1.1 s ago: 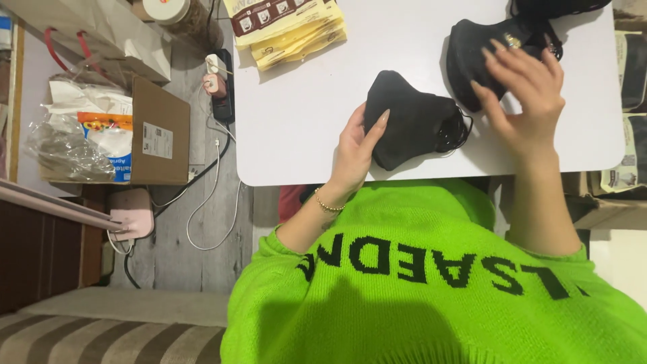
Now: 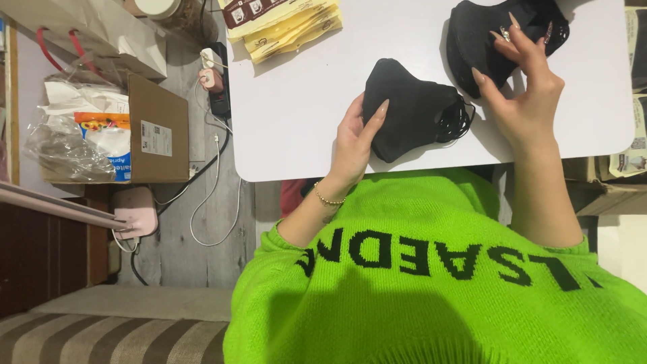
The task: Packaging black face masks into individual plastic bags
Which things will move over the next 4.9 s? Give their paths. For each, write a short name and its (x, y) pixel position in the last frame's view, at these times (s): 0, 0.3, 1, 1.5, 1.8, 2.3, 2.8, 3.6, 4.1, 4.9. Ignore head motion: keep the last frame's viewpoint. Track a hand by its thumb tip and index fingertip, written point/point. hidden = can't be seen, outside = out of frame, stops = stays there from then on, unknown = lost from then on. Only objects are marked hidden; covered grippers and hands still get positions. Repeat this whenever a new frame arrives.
black face mask: (495, 37) (495, 37) (495, 37) (495, 37) (492, 36) (498, 32) (406, 104) (408, 99) (408, 100) (408, 108)
left hand: (383, 113)/(381, 88) (383, 114)/(381, 89) (383, 114)/(381, 88) (382, 115)/(380, 89) (383, 114)/(381, 88) (382, 114)/(381, 88) (381, 111)/(376, 83) (364, 108)/(369, 87) (364, 108)/(370, 85) (387, 115)/(385, 87)
right hand: (479, 77)/(509, 30) (482, 75)/(510, 29) (480, 78)/(512, 29) (480, 78)/(514, 28) (483, 76)/(514, 28) (505, 71)/(518, 28) (476, 100)/(469, 94) (404, 131)/(387, 127) (394, 157)/(386, 132) (505, 76)/(519, 50)

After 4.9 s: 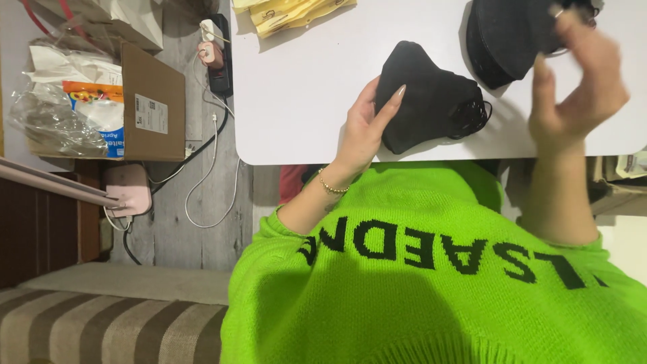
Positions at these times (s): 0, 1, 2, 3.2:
black face mask: (518, 28) (518, 28) (516, 26) (415, 89)
left hand: (400, 102)/(399, 73) (399, 101)/(399, 72) (399, 102)/(398, 72) (381, 91)/(384, 68)
right hand: (529, 65)/(549, 37) (502, 60)/(513, 35) (541, 42)/(541, 18) (503, 89)/(508, 72)

